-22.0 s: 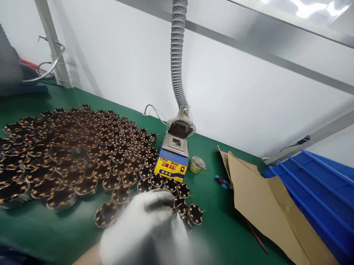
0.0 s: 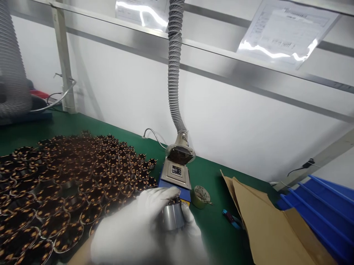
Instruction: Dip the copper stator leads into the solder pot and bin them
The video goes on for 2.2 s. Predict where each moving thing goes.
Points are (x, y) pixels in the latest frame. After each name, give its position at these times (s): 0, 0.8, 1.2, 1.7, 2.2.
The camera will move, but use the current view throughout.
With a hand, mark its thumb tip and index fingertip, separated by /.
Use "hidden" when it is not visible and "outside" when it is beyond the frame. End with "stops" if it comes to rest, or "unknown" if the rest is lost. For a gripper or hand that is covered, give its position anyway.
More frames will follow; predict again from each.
copper-wound stator in metal shell: (173, 213) (164, 219) (176, 218) (168, 220) (169, 221)
left hand: (167, 236)/(175, 190) (153, 180)/(153, 179) (175, 223)/(173, 198) (163, 194)/(160, 192) (141, 175)/(143, 173)
right hand: (185, 202)/(166, 203) (172, 214)/(162, 200) (189, 204)/(162, 207) (175, 225)/(165, 197) (156, 225)/(174, 202)

